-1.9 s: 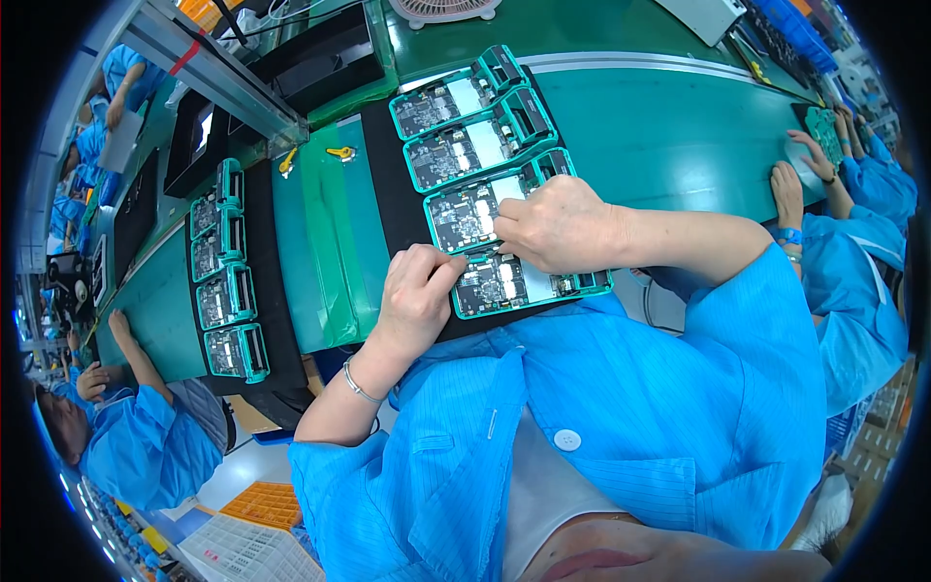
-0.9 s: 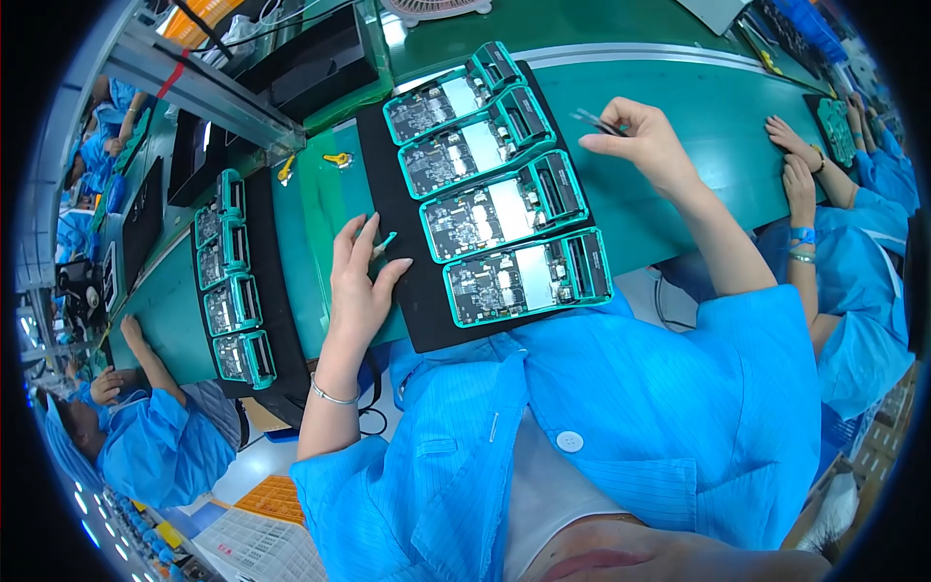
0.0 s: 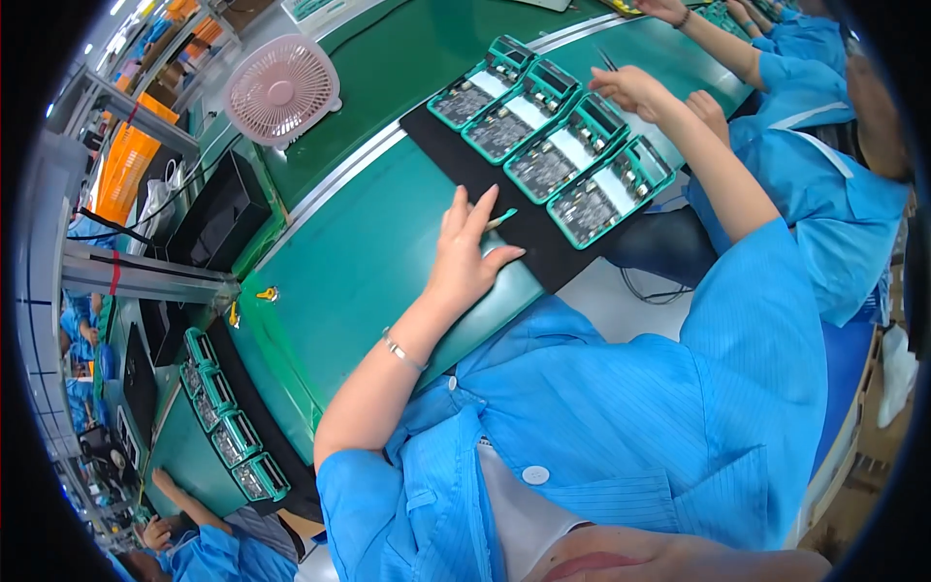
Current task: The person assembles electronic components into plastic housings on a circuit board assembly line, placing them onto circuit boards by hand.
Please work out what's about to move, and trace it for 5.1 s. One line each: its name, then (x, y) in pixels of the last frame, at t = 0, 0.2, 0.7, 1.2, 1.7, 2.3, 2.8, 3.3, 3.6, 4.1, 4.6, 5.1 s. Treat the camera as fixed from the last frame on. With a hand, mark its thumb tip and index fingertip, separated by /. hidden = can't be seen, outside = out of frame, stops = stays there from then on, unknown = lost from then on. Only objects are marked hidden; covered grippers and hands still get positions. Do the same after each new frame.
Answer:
black tray with four green housings: (541, 153) (525, 196) (278, 553) stops
black tray with four green housings: (240, 419) (240, 419) (240, 419) (243, 435) (301, 440) (284, 433) (247, 461) stops
metal tweezers: (608, 63) (550, 99) (288, 338) (220, 397) (248, 374) (265, 371) (137, 383) (144, 362) (153, 353) stops
small green stick tool: (502, 218) (507, 249) (280, 444) (213, 503) (275, 540) (235, 504) (144, 368) hidden hidden hidden hidden hidden
left hand: (514, 266)/(490, 199) (515, 307)/(492, 228) (205, 491)/(186, 478) (221, 503)/(220, 504) (285, 525)/(283, 536) (246, 507)/(232, 503) (147, 382)/(142, 371) (154, 384)/(150, 384) stops
right hand: (590, 69)/(592, 89) (591, 6)/(605, 20) (280, 369)/(303, 374) (216, 426)/(230, 421) (256, 403)/(260, 400) (264, 394)/(289, 377) (139, 386)/(142, 371) (142, 358)/(142, 341) (157, 356)/(155, 335) stops

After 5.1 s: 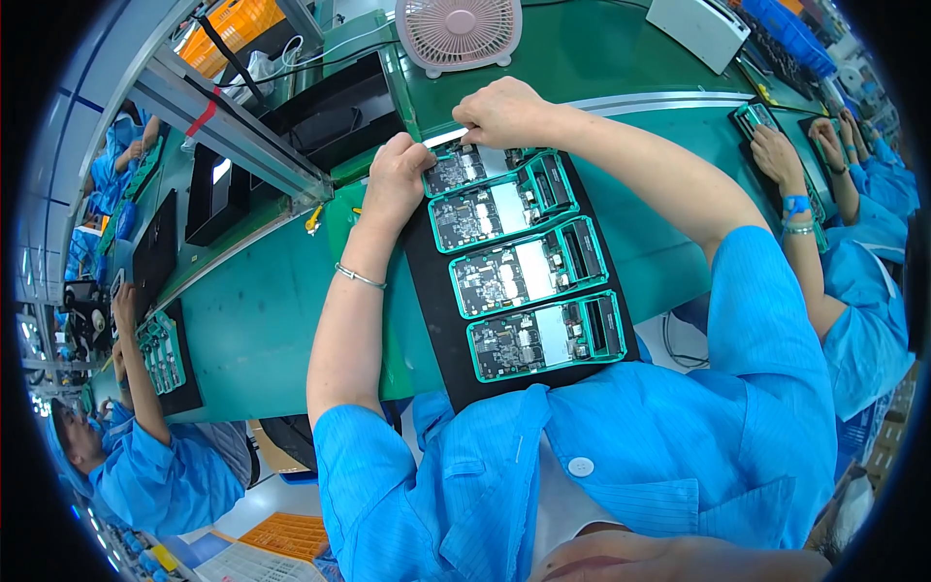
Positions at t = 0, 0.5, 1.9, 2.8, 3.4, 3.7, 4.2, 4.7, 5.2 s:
metal tweezers: (458, 134) (476, 182) stops
left hand: (425, 163)/(426, 161) (436, 203)/(435, 199) unknown
right hand: (468, 142)/(480, 128) (485, 183)/(503, 165) stops

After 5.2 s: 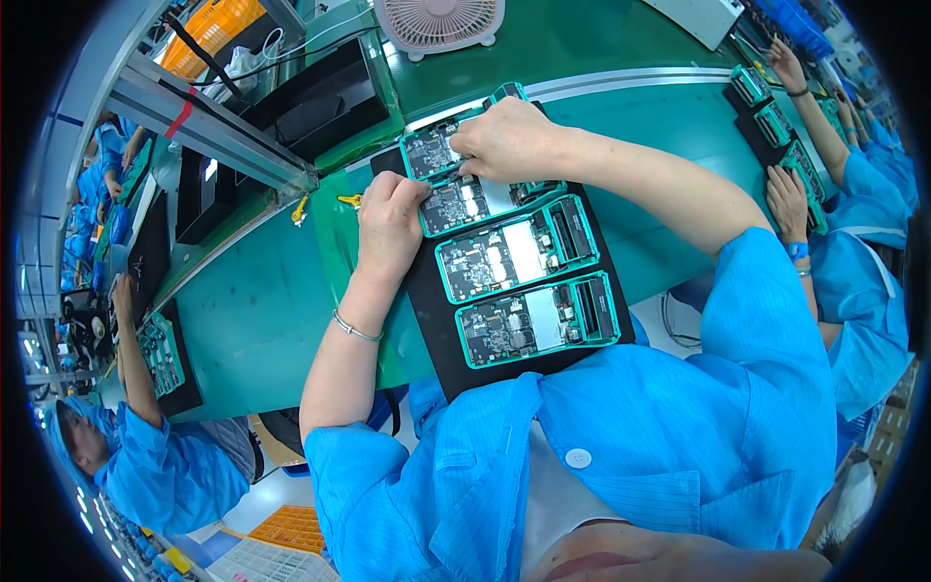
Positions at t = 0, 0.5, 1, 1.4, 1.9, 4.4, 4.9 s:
metal tweezers: (451, 170) (450, 172) (476, 225) stops
left hand: (421, 194)/(422, 191) (420, 197)/(423, 195) (439, 241)/(444, 235) (441, 254)/(447, 247) stops
right hand: (468, 172)/(477, 153) (468, 172)/(477, 153) (493, 220)/(507, 199) (495, 225)/(506, 205) (492, 228)/(505, 207) (499, 232)/(505, 213) (499, 231)/(509, 213)

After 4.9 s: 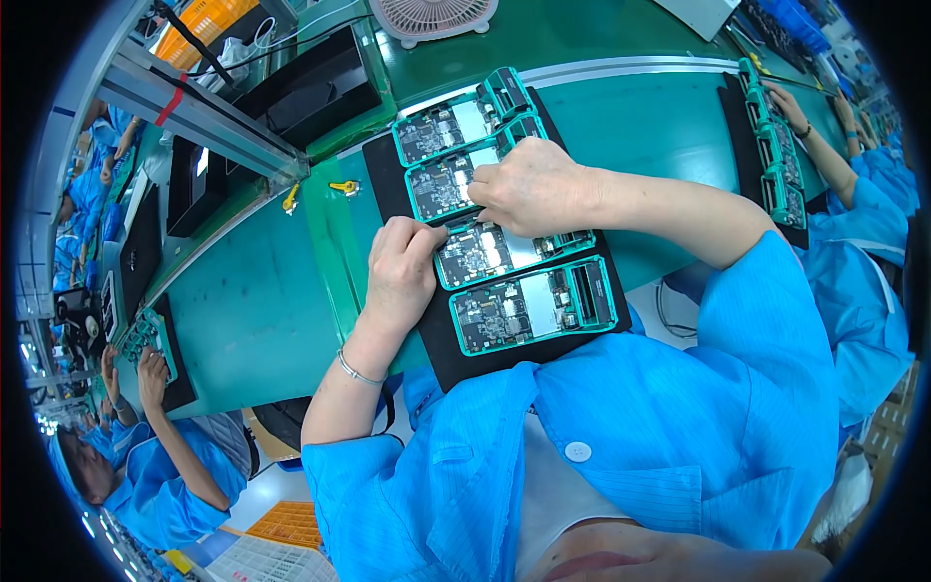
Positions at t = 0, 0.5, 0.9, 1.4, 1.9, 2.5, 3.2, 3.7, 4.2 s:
metal tweezers: (465, 217) (466, 217) (474, 221) (495, 280) stops
small green stick tool: hidden hidden (462, 243) (475, 288) hidden hidden hidden hidden hidden
left hand: (432, 246)/(440, 236) (433, 246)/(442, 237) (434, 255)/(444, 249) (452, 302)/(461, 292) (454, 312)/(465, 299) (458, 313)/(468, 299) (458, 312)/(468, 298) (460, 311)/(470, 298) (452, 311)/(472, 298)
right hand: (486, 218)/(496, 200) (487, 219)/(497, 201) (493, 223)/(507, 204) (522, 276)/(540, 260) (518, 281)/(535, 263) (517, 282)/(530, 263) (531, 276)/(536, 268) (522, 282)/(534, 265) (522, 281)/(534, 264)

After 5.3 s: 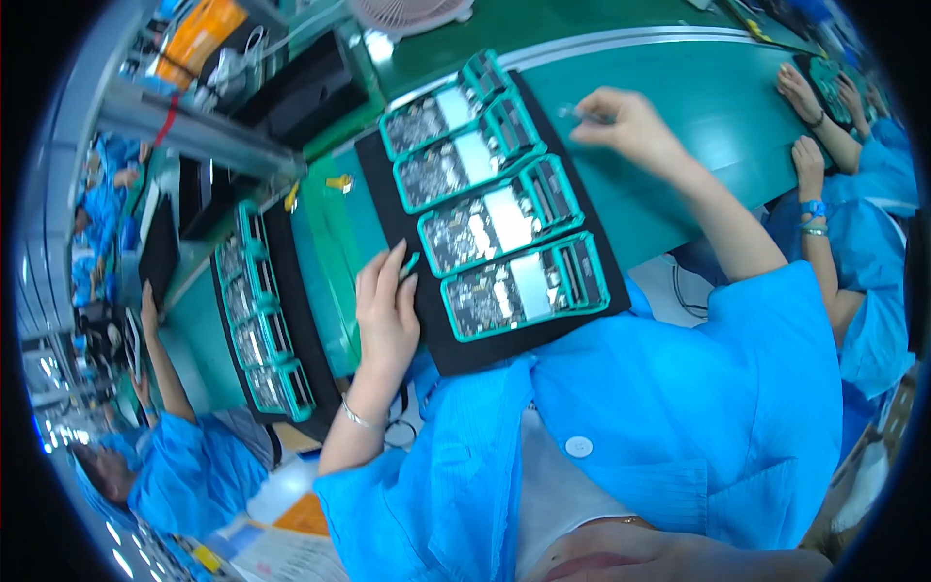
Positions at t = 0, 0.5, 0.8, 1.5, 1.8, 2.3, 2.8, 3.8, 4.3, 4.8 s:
black tray with four green housings: (487, 215) (501, 203) (535, 179) (432, 227) stops
black tray with four green housings: (266, 320) (266, 320) (266, 320) (266, 320) (256, 318) (248, 338) (253, 328) (212, 343) stops
metal tweezers: (585, 116) (568, 101) (612, 78) (284, 231) (236, 284) (210, 271) (239, 301) (185, 265) (189, 257) (187, 257)
small green stick tool: (409, 265) (410, 256) (432, 273) (191, 350) (203, 360) (204, 403) (208, 357) (188, 267) hidden hidden
left hand: (406, 280)/(399, 246) (422, 271)/(416, 240) (429, 300)/(433, 261) (197, 351)/(193, 349) (211, 360)/(211, 363) (214, 397)/(213, 396) (216, 362)/(208, 361) (186, 272)/(184, 269) stops
right hand: (571, 138)/(574, 121) (564, 129)/(575, 139) (612, 105)/(626, 111) (275, 249)/(293, 258) (230, 302)/(245, 302) (212, 299)/(215, 292) (237, 313)/(241, 310) (185, 261)/(187, 254) (193, 257)/(193, 248) (192, 257)/(191, 248)

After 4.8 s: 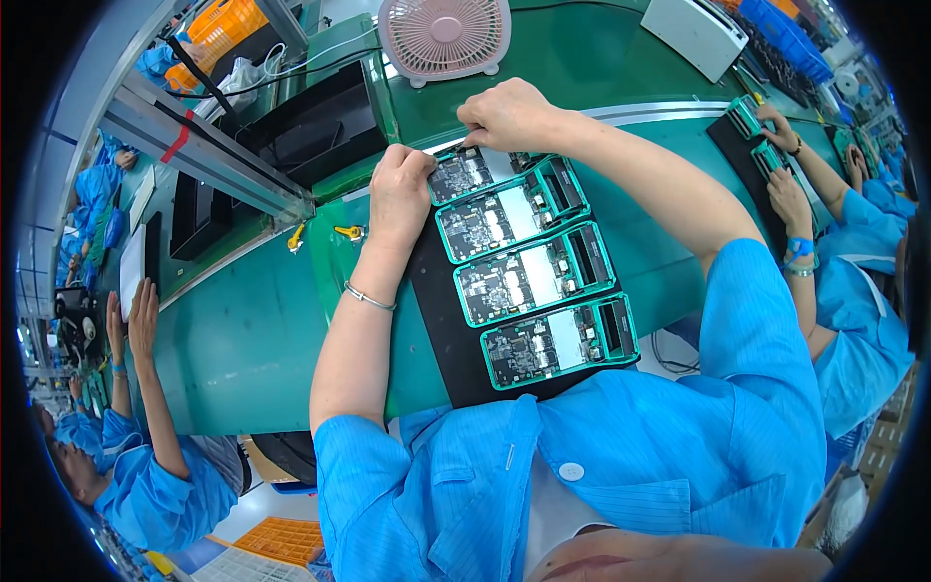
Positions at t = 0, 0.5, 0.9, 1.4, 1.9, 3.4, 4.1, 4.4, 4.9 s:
metal tweezers: (455, 143) (453, 140) (453, 140) (451, 137) (449, 136) (472, 180) stops
left hand: (428, 168)/(429, 165) (426, 167)/(429, 164) (426, 165)/(427, 162) (425, 160)/(423, 159) (423, 161)/(422, 161) (440, 201)/(439, 198) (442, 207)/(443, 205) stops
right hand: (470, 144)/(484, 129) (467, 143)/(481, 127) (468, 143)/(481, 127) (466, 142)/(480, 125) (467, 143)/(482, 125) (488, 179)/(509, 161) (490, 184)/(503, 165) stops

